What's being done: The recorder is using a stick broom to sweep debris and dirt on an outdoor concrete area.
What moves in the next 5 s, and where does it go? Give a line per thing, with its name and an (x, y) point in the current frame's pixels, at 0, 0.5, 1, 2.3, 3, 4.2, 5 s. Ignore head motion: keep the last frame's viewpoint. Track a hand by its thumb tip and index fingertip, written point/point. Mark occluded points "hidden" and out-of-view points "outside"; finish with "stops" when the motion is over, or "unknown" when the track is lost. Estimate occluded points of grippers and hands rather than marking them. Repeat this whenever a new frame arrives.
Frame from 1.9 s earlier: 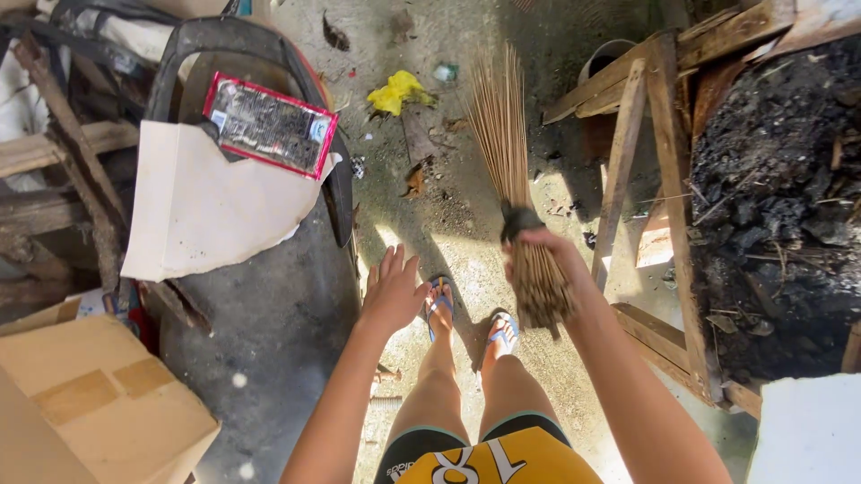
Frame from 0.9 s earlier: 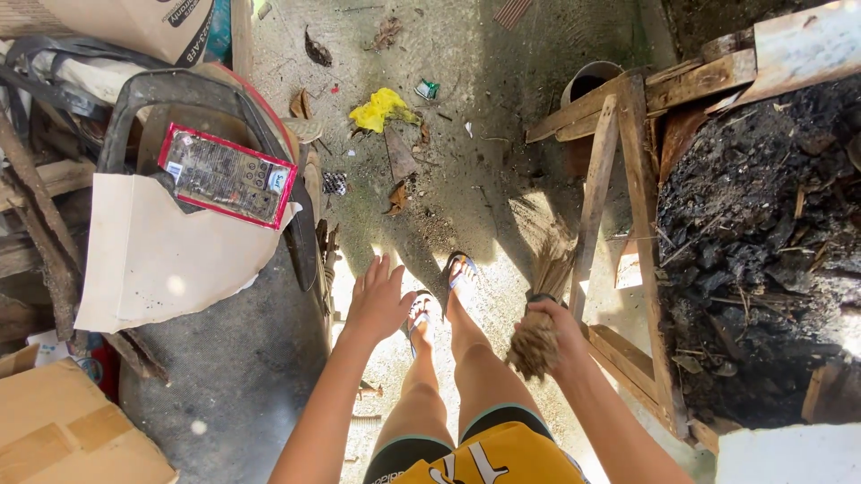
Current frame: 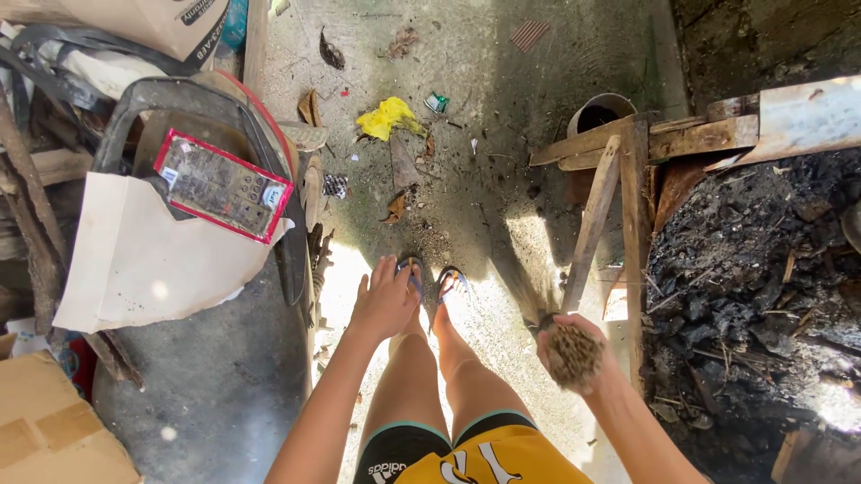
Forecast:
stick broom: (552, 323) (442, 145) (480, 248) (489, 288) (453, 128) (421, 21) outside
flat grey-brown scrap: (404, 163) (404, 163) (404, 163) (404, 163) outside outside outside
left hand: (415, 295)/(404, 267) (380, 262)/(369, 234) (383, 273)/(364, 246) (410, 329)/(380, 316) (368, 253)/(343, 237) (393, 150)/(367, 153) (397, 93)/(376, 97)
right hand: (554, 316)/(549, 327) (463, 148)/(446, 165) (497, 256)/(499, 270) (504, 295)/(512, 302) (469, 151)/(475, 154) (430, 9)/(434, 35) outside

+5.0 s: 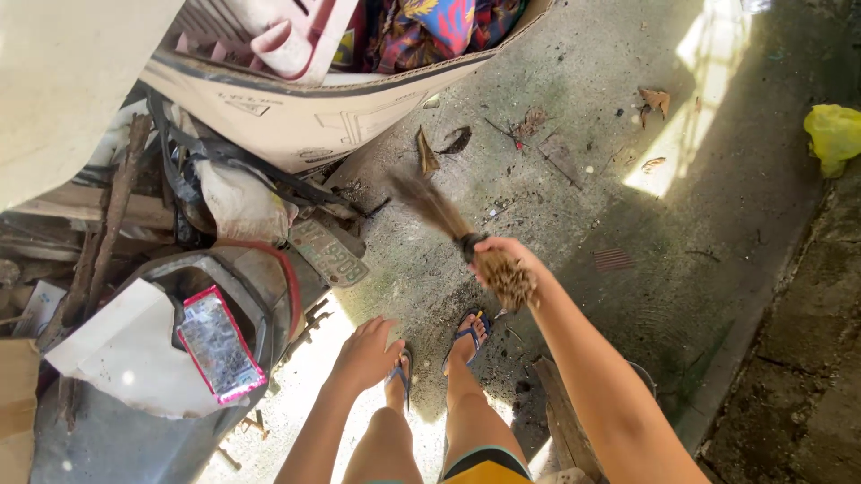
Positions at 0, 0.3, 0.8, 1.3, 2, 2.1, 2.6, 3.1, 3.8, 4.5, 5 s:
stick broom: (468, 242) (548, 208) (564, 375) (468, 410) (523, 382) (502, 407) (567, 280) (524, 312) (712, 252) (749, 225) (845, 187)
curled brown dry leaf: (426, 152) (596, 75) hidden hidden hidden hidden hidden hidden (625, 48) stops
left hand: (400, 342)/(391, 320) (402, 340)/(394, 319) (451, 298)/(455, 264) (442, 288)/(456, 258) (435, 292)/(448, 262) (438, 289)/(450, 259) (440, 278)/(450, 248) (461, 245)/(455, 215) (554, 251)/(545, 220) (670, 162)/(678, 140) (736, 75)/(743, 57)
right hand: (477, 247)/(470, 249) (533, 237)/(541, 228) (583, 392)/(564, 395) (501, 415)/(490, 416) (533, 394)/(520, 381) (515, 413)/(500, 407) (584, 287)/(573, 287) (544, 319)/(524, 328) (707, 301)/(712, 272) (752, 217)/(739, 221) (830, 193)/(798, 204)

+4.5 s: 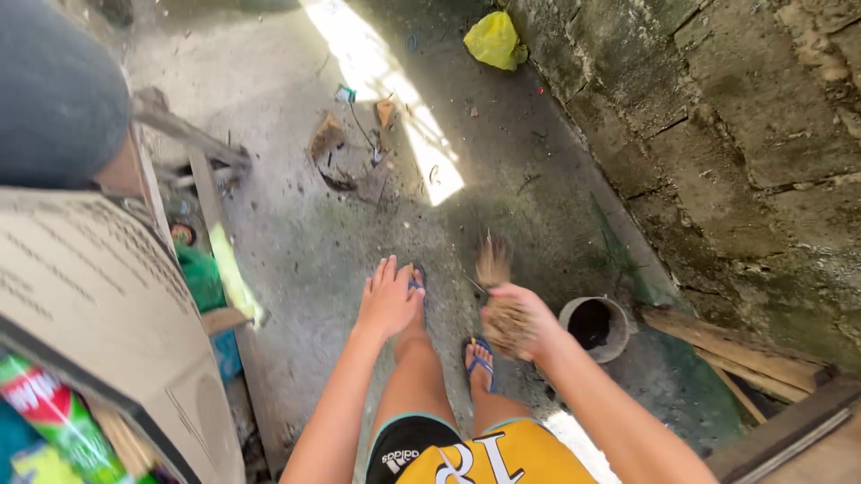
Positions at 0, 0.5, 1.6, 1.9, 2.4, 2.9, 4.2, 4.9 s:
stick broom: (499, 296) (513, 213) (600, 182) (610, 174) outside (493, 56) outside (409, 91)
yellow plastic bag: (495, 40) (495, 40) (495, 40) (495, 40) outside (180, 0) stops
left hand: (418, 294)/(407, 265) (381, 213)/(372, 187) (448, 103)/(446, 77) (426, 43)/(430, 25) outside outside (329, 23)/(302, 22) (381, 155)/(361, 179)
right hand: (495, 290)/(493, 299) (510, 236)/(506, 246) (586, 191)/(586, 208) (601, 158)/(604, 161) (397, 6)/(421, 17) (475, 54)/(489, 76) outside (419, 70)/(438, 79)

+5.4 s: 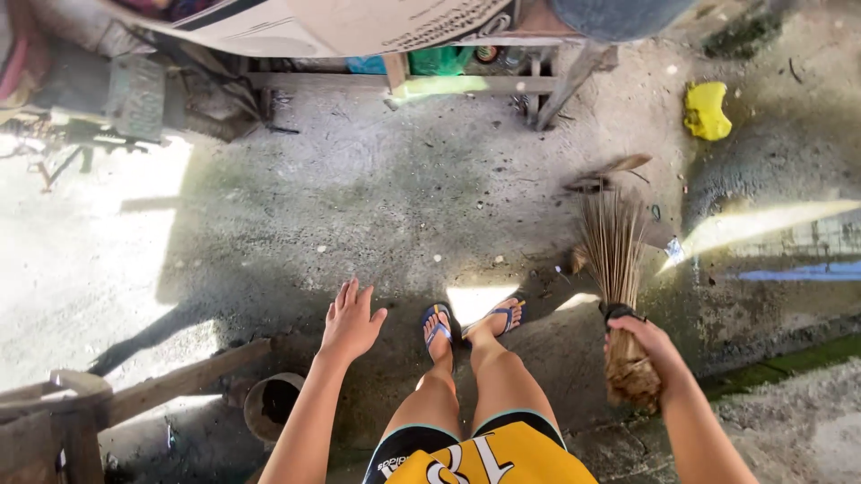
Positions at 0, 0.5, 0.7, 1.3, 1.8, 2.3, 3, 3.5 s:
stick broom: (619, 304) (422, 330) (456, 300) (478, 254) (548, 203) (405, 202) (322, 149) (466, 144)
curled brown dry leaf: (624, 164) (681, 113) stops
left hand: (383, 311)/(366, 286) (354, 332)/(336, 308) (355, 333)/(337, 311) (415, 301)/(390, 285) (427, 312)/(401, 296) (348, 249)/(324, 232) (288, 239)/(270, 224) (323, 228)/(308, 214)
right hand: (612, 323)/(611, 329) (431, 342)/(434, 351) (466, 309)/(467, 317) (489, 270)/(484, 284) (544, 225)/(542, 228) (413, 222)/(414, 214) (305, 167)/(317, 169) (467, 148)/(460, 158)

